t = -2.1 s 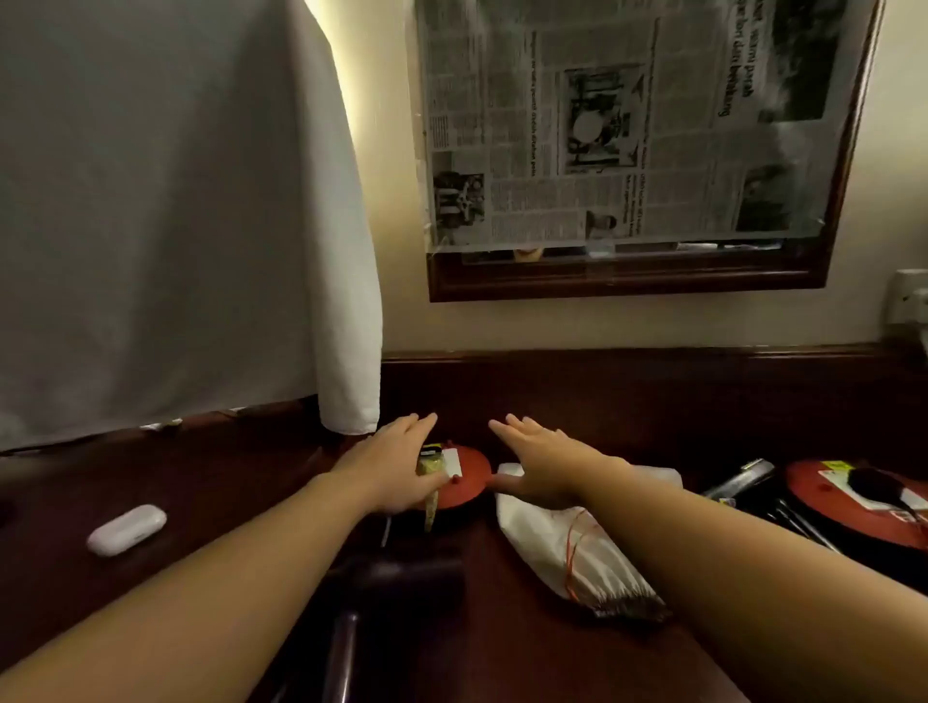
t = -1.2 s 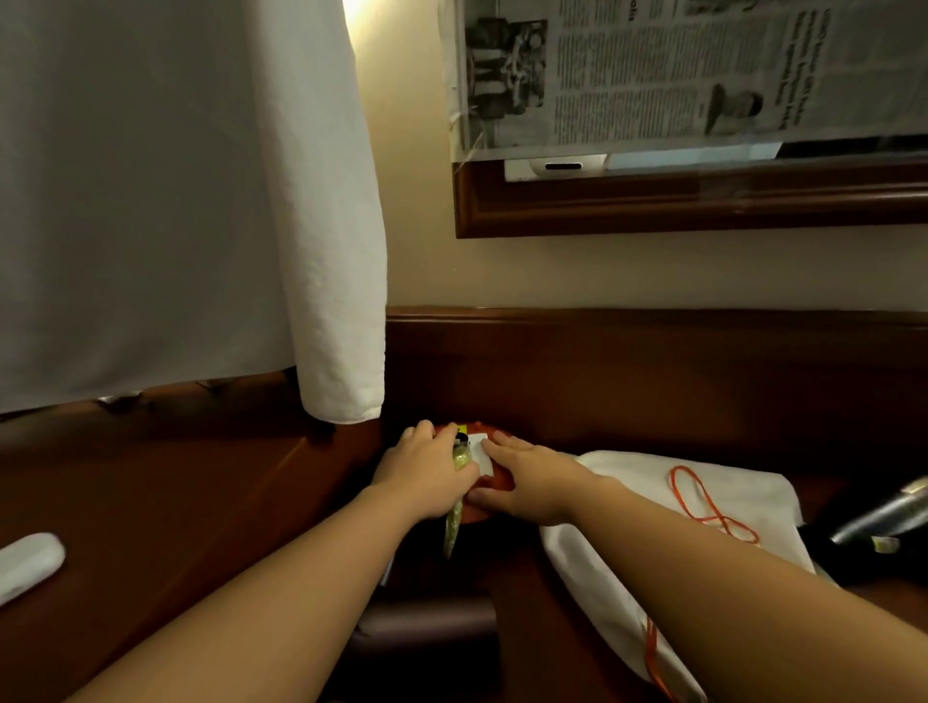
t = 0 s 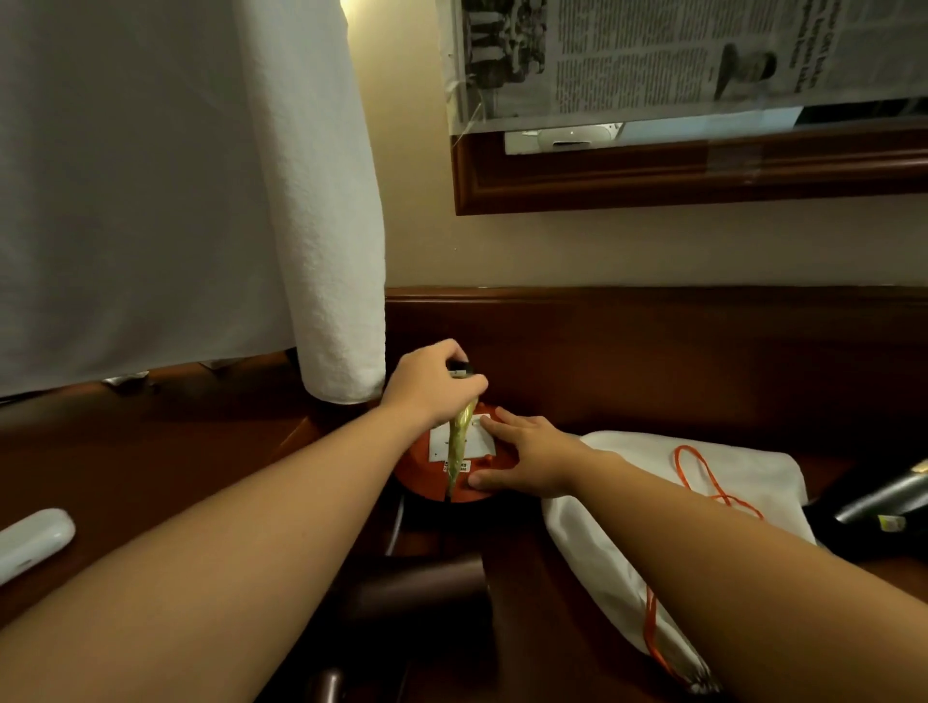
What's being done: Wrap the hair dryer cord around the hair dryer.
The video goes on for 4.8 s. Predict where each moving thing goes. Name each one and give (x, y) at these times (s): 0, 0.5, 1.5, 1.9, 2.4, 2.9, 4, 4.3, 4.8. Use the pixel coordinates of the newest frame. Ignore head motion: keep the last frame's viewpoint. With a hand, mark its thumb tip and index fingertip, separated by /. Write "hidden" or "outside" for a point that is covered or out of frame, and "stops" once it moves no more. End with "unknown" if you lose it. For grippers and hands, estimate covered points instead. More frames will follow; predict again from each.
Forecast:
dark brown hair dryer: (406, 602) (406, 602) (427, 588) (338, 614) (365, 600) (492, 693) outside outside (533, 692)
black power cord with yellow-wrapped plug: (463, 406) (480, 418) (580, 556) (580, 556) (580, 556) outside (410, 568) (393, 590) (445, 599)
left hand: (483, 380)/(469, 371) (508, 399)/(487, 367) (424, 610)/(423, 544) (331, 683)/(288, 637) outside (244, 544)/(298, 570) (421, 563)/(445, 667) (430, 565)/(439, 588) (418, 690)/(452, 656)
right hand: (472, 477)/(482, 414) (477, 455)/(479, 420) (466, 576)/(482, 524) outside/(321, 667) outside (381, 596)/(379, 521) (469, 523)/(480, 497) (489, 563)/(485, 523) (532, 502)/(523, 471)

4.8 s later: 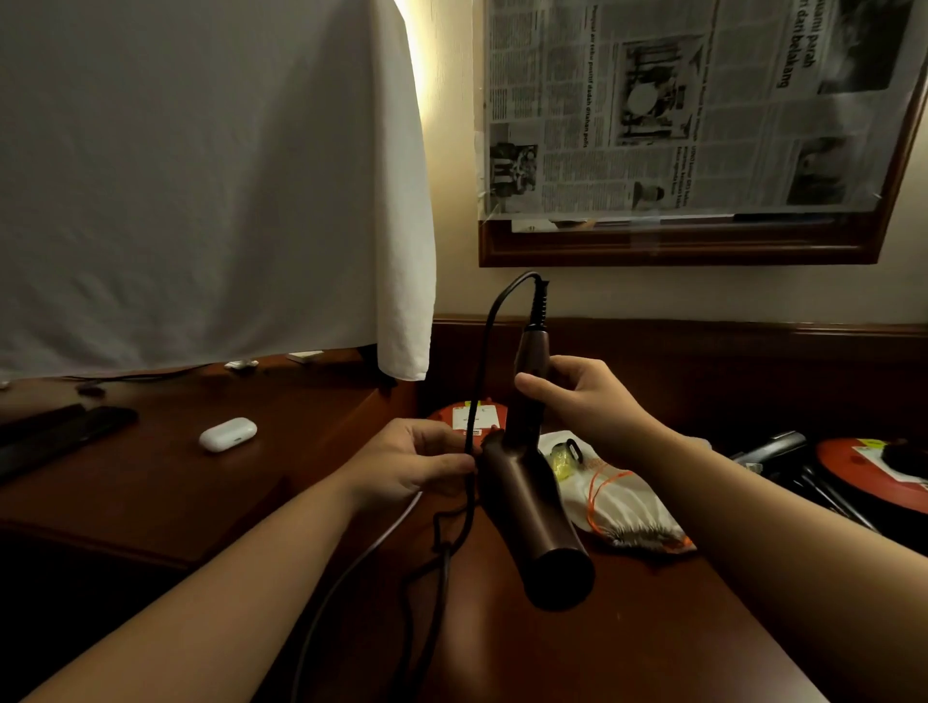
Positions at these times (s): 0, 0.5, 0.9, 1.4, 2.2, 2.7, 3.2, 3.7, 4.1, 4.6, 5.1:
dark brown hair dryer: (519, 486) (509, 513) (536, 502) (538, 501) (550, 506) (548, 533) (539, 539) (542, 524) (602, 439) (623, 448) (624, 457)
black power cord with yellow-wrapped plug: (470, 478) (436, 534) (476, 551) (466, 537) (490, 522) (473, 571) (441, 595) (451, 589) (505, 486) (542, 488) (448, 488)
left hand: (467, 464)/(482, 453) (505, 437)/(507, 423) (518, 430)/(531, 404) (507, 410)/(530, 406) (500, 437)/(511, 428) (532, 440)/(558, 407) (524, 416)/(541, 399) (526, 413)/(545, 389) (528, 453)/(513, 451) (554, 477)/(553, 467) (503, 399)/(488, 438)
right hand: (520, 380)/(517, 377) (509, 388)/(490, 391) (499, 394)/(479, 377) (511, 441)/(491, 423) (532, 432)/(527, 404) (530, 447)/(509, 439) (509, 482)/(493, 453) (517, 462)/(501, 441) (566, 389)/(563, 376) (587, 395)/(585, 378) (594, 406)/(582, 376)

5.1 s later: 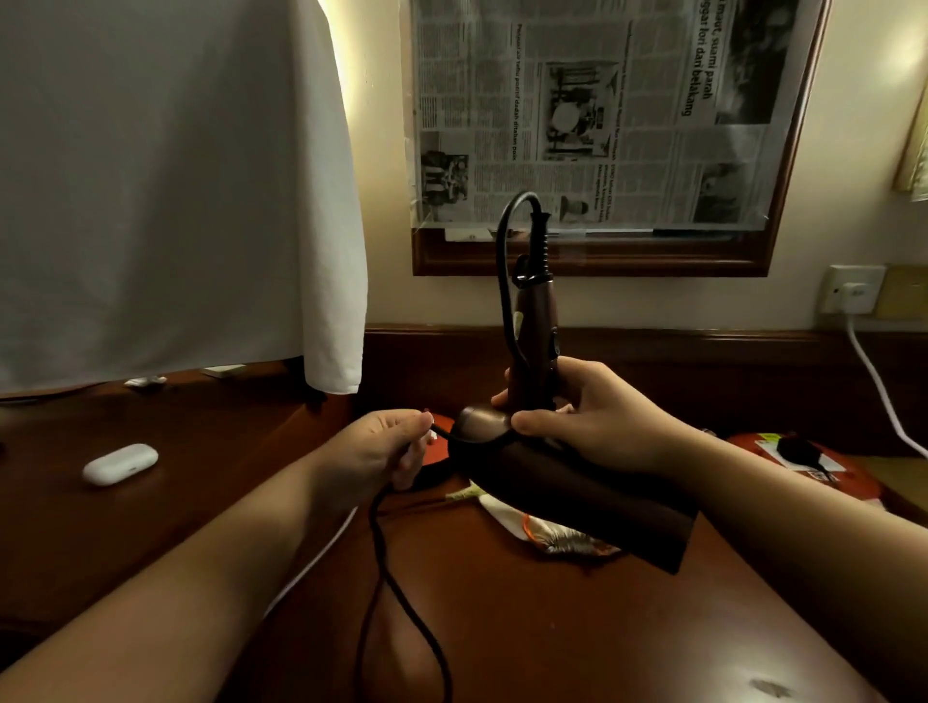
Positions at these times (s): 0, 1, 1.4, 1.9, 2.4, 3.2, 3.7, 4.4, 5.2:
dark brown hair dryer: (551, 467) (569, 504) (577, 505) (570, 494) (573, 487) (577, 500) (636, 498) (587, 501) (643, 545)
black power cord with yellow-wrapped plug: (380, 507) (425, 491) (413, 494) (455, 532) (451, 551) (406, 521) (492, 514) (479, 536) (403, 515)
left hand: (433, 413)/(418, 454) (489, 414)/(482, 423) (463, 392)/(438, 402) (494, 428)/(510, 427) (498, 466)/(472, 511) (457, 449)/(480, 472) (522, 438)/(546, 426) (509, 492)/(473, 571) (471, 437)/(461, 464)
right hand: (521, 417)/(510, 387) (505, 484)/(504, 451) (517, 482)/(513, 434) (517, 468)/(510, 398) (513, 461)/(516, 406) (570, 511)/(546, 488) (564, 481)/(558, 454) (532, 477)/(502, 409) (586, 549)/(547, 502)

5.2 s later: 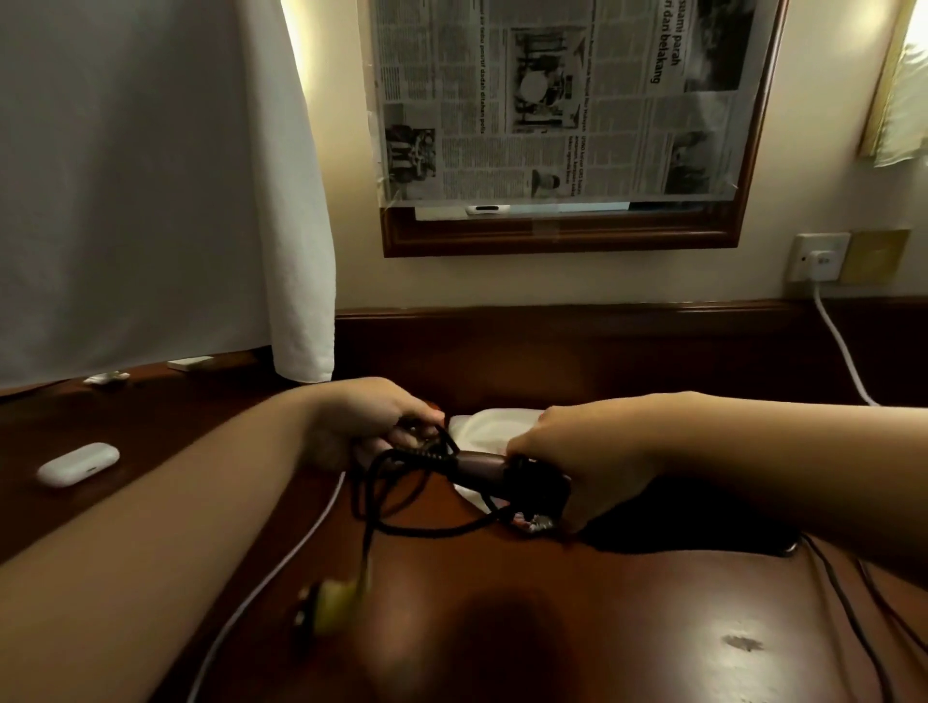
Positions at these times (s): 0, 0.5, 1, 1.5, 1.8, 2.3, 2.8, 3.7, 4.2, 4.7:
dark brown hair dryer: (616, 515) (615, 468) (592, 475) (599, 524) (639, 517) (650, 470) (614, 500) (662, 592) outside (739, 573)
black power cord with yellow-wrapped plug: (377, 500) (434, 496) (429, 534) (387, 540) (381, 493) (432, 490) (448, 535) (500, 605) (352, 687) (369, 541)
left hand: (445, 418)/(435, 445) (492, 396)/(511, 402) (476, 425)/(446, 485) (481, 485)/(433, 505) (462, 413)/(461, 436) (509, 390)/(520, 385) (499, 463)/(456, 513) (493, 634)/(472, 658) (491, 594)/(458, 608) (511, 459)/(507, 490)
right hand: (562, 522)/(523, 479) (557, 460)/(539, 421) (531, 452)/(480, 348) (532, 503)/(495, 420) (567, 513)/(522, 451) (577, 461)/(545, 408) (563, 476)/(495, 344) (599, 575)/(534, 479) outside/(552, 577) (632, 575)/(552, 499)

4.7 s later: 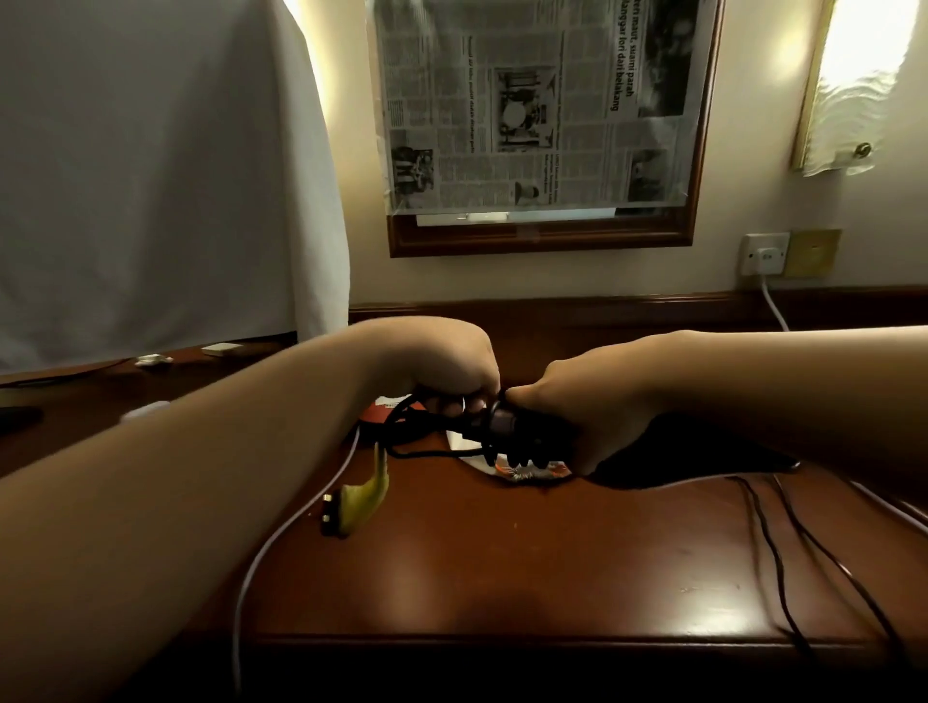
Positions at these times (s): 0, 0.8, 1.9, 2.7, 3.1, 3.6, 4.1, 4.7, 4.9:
dark brown hair dryer: (645, 457) (631, 439) (613, 468) (597, 435) (591, 445) (545, 504) (528, 551) (501, 554) (499, 539)
black power cord with yellow-wrapped plug: (384, 442) (409, 441) (397, 420) (512, 351) (510, 371) (479, 420) (476, 464) (478, 504) (489, 500)
left hand: (486, 384)/(485, 411) (490, 369)/(483, 392) (447, 402)/(446, 414) (515, 341)/(525, 317) (523, 396)/(498, 376) (475, 439)/(506, 421) (464, 489)/(480, 473) (466, 513)/(475, 491) (508, 568)/(483, 495)
right hand: (573, 463)/(518, 418) (563, 440)/(496, 374) (560, 458)/(515, 397) (541, 419)/(506, 344) (517, 404)/(515, 351) (491, 453)/(519, 398) (479, 481)/(501, 427) (491, 492)/(513, 475) (500, 523)/(504, 466)

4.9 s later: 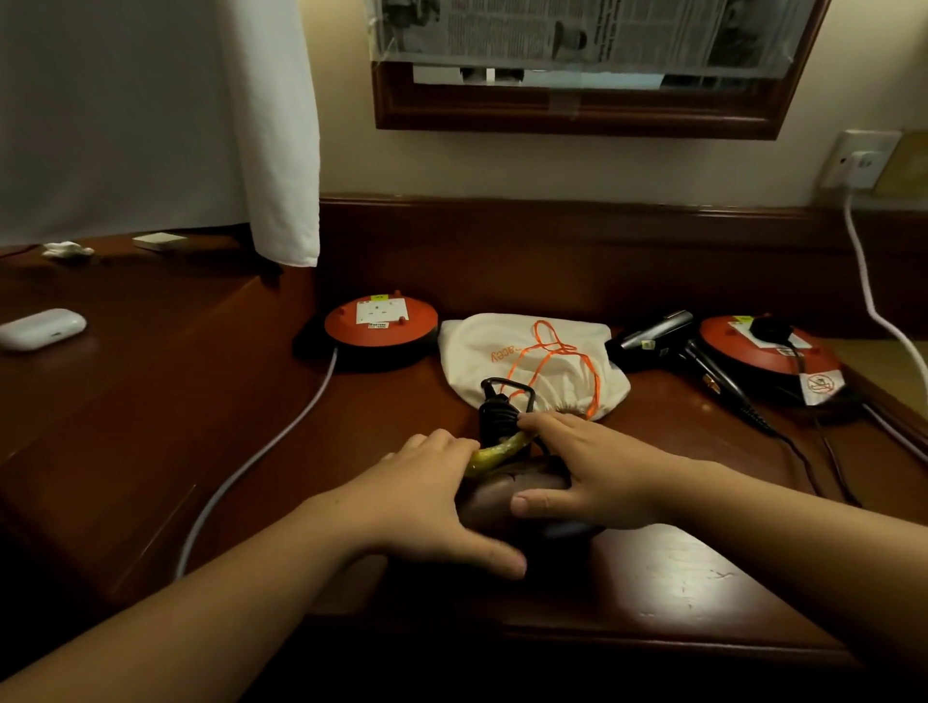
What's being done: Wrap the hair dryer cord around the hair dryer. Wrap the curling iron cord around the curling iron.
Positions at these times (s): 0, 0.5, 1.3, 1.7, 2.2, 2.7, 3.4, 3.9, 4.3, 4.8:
dark brown hair dryer: (500, 496) (452, 500) (430, 502) (416, 503) (409, 492) (391, 466) (362, 464) (449, 519) hidden hidden
black power cord with yellow-wrapped plug: (493, 454) (452, 451) (435, 445) (434, 448) (446, 454) (425, 435) (404, 445) (534, 539) hidden hidden
left hand: (522, 561)/(487, 451) (390, 551)/(441, 443) (377, 549)/(423, 441) (374, 516)/(429, 425) (361, 469)/(461, 424) (398, 490)/(375, 409) (400, 447)/(368, 380) (610, 422)/(601, 380) (727, 386)/(716, 352) (786, 331)/(764, 313)
right hand: (514, 501)/(515, 416) (542, 549)/(486, 409) (540, 430)/(530, 386) (511, 473)/(486, 417) (477, 546)/(458, 433) (431, 554)/(424, 430) (410, 501)/(419, 415) (619, 407)/(618, 400) (754, 353)/(768, 337) (770, 347)/(775, 320)

